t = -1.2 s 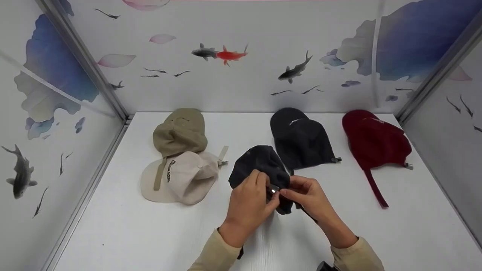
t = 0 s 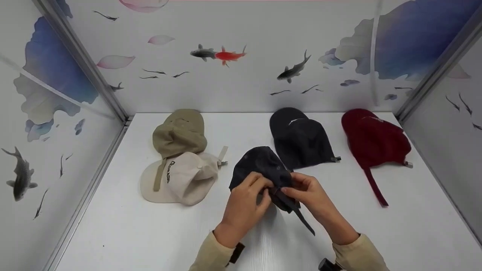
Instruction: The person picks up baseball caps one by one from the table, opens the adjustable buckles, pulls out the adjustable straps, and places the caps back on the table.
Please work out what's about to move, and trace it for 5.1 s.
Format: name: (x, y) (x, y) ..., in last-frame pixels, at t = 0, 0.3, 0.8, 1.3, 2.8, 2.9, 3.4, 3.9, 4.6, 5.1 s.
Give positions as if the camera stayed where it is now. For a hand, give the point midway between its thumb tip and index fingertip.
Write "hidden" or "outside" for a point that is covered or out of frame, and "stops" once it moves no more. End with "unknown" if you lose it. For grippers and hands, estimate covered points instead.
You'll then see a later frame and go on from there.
dark navy baseball cap: (261, 170) (261, 168) (261, 171) (262, 172) (262, 173) (262, 174) (266, 177) (265, 178) (263, 182) (262, 189)
left hand: (275, 188) (277, 188) (273, 190) (266, 183) (277, 184) (276, 185) (267, 185) (263, 183) (257, 168) (259, 163)

